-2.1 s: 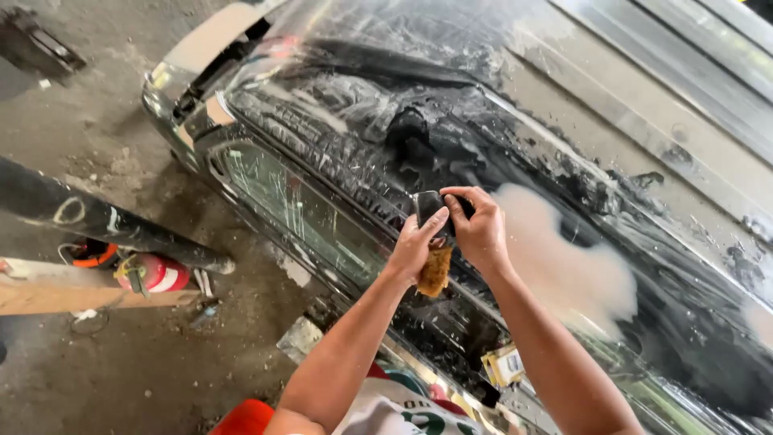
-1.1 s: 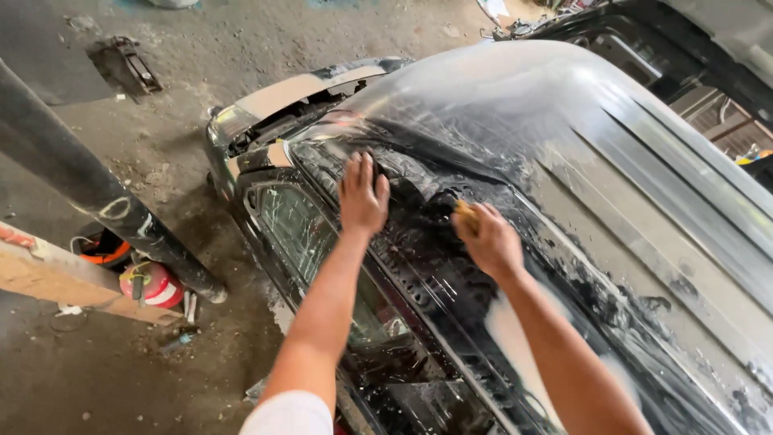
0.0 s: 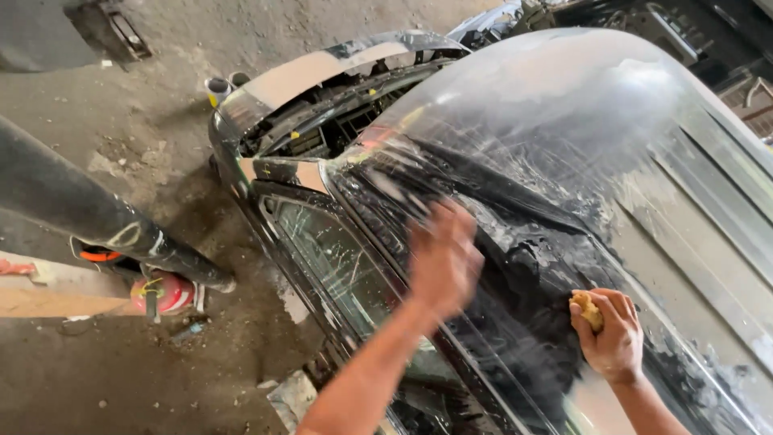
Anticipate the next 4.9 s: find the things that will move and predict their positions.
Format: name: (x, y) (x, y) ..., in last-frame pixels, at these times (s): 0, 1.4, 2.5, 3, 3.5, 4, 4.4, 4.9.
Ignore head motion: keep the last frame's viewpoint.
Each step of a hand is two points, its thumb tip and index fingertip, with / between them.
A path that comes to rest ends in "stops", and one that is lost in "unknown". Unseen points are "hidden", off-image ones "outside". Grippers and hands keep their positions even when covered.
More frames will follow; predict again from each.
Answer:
black sandpaper sanding pad: (447, 214) (490, 227) (368, 153) (393, 213) (337, 164) (355, 184) (345, 180) (344, 173)
left hand: (442, 215)/(458, 225) (494, 247)/(497, 211) (379, 165)/(364, 148) (404, 221)/(380, 194) (360, 167)/(337, 162) (370, 182)/(342, 173) (364, 177)/(341, 169) (363, 174)/(343, 165)

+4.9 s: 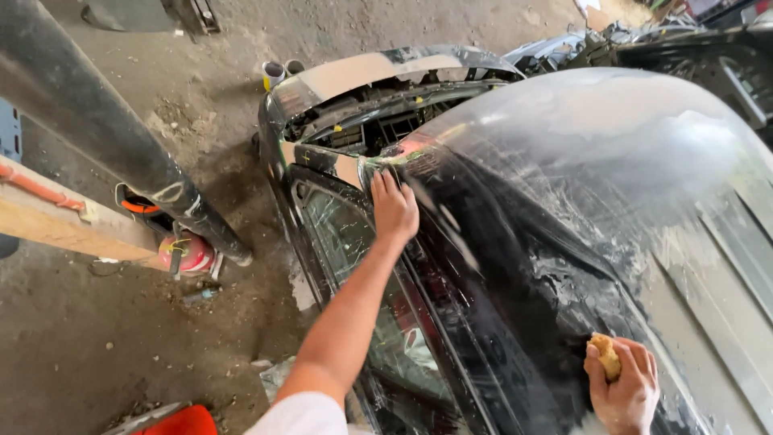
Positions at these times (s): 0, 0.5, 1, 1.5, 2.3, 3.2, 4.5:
black sandpaper sanding pad: (384, 176) (388, 150) (386, 170) (384, 150) (427, 135) (426, 145) (415, 237)
left hand: (403, 180)/(385, 168) (400, 156)/(379, 150) (401, 174)/(382, 162) (399, 158)/(377, 148) (442, 138)/(427, 129) (457, 155)/(433, 139) (433, 236)/(404, 217)

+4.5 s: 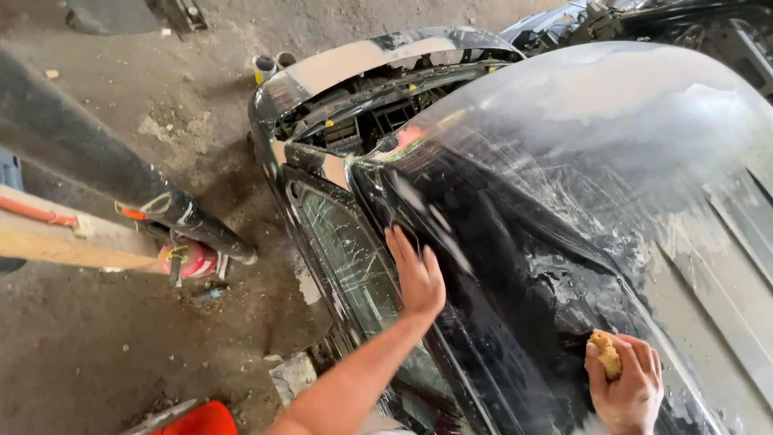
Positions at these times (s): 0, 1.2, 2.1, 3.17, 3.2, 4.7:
black sandpaper sanding pad: (405, 240) (477, 351) (507, 377) (442, 272) (421, 241) (396, 207)
left hand: (423, 239)/(392, 220) (491, 352)/(458, 323) (520, 395)/(501, 361) (464, 292)/(442, 269) (445, 263)/(423, 239) (427, 229)/(394, 202)
right hand: (596, 342)/(604, 334) (594, 353)/(607, 345) (586, 354)/(603, 346) (586, 356)/(598, 342) (586, 357)/(598, 342) (587, 349)/(596, 340)

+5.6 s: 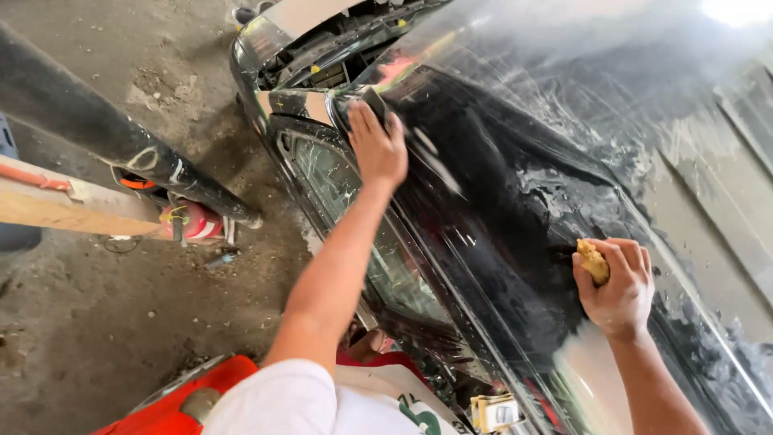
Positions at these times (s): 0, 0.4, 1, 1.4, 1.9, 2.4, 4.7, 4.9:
black sandpaper sanding pad: (372, 108) (386, 111) (313, 84) (362, 140) (363, 143) (374, 150) (334, 239) (331, 214)
left hand: (402, 130)/(369, 111) (411, 137)/(381, 112) (328, 97)/(302, 62) (370, 163)/(366, 119) (374, 164)/(373, 123) (386, 172)/(381, 129) (335, 253)/(336, 228) (332, 223)/(331, 201)

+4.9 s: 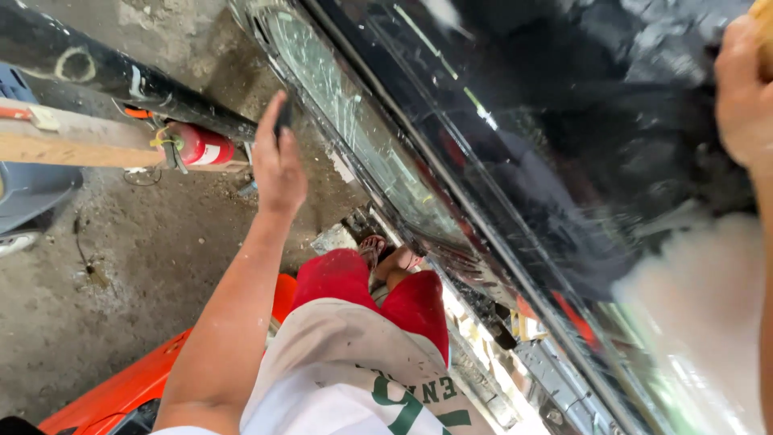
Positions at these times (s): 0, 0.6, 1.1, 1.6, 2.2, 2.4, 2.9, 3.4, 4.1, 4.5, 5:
black sandpaper sanding pad: (283, 115) outside outside outside (546, 44) outside outside outside (630, 80) (591, 82) (429, 73)
yellow sponge: hidden (771, 32) (766, 24) (768, 27) outside (772, 17) (769, 24) outside (772, 29) outside (772, 24)
left hand: (284, 128)/(280, 96) outside outside outside (584, 149)/(597, 31) outside outside outside (631, 174)/(679, 101) (605, 181)/(648, 87) (475, 109)/(441, 38)

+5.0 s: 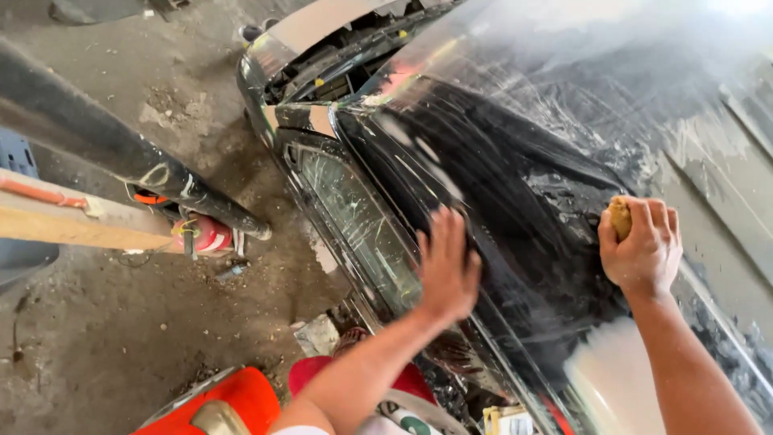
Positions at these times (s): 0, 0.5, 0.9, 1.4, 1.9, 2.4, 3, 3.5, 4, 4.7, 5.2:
black sandpaper sanding pad: (451, 227) (424, 158) (422, 155) (387, 165) (362, 126) (384, 157) (412, 178) (498, 287) (436, 193) (562, 377) (522, 307)
yellow sponge: (620, 217) (618, 218) (618, 217) (618, 217) (621, 218) (619, 215) (622, 221) (615, 214) (612, 214) (620, 223) (588, 294)
left hand: (477, 250)/(457, 210) (449, 192)/(430, 150) (444, 193)/(437, 158) (404, 169)/(371, 161) (375, 128)/(353, 125) (403, 166)/(373, 158) (430, 194)/(401, 174) (523, 318)/(484, 272) (452, 203)/(422, 182) (584, 403)/(556, 359) (550, 321)/(519, 294)
right hand: (610, 217)/(622, 205) (609, 219)/(622, 209) (608, 216)/(621, 208) (608, 217)/(621, 210) (611, 217)/(622, 207) (610, 214)/(621, 206) (613, 218)/(620, 211) (608, 218)/(621, 211) (605, 220)/(618, 210) (610, 226)/(628, 218) (571, 296)/(562, 282)

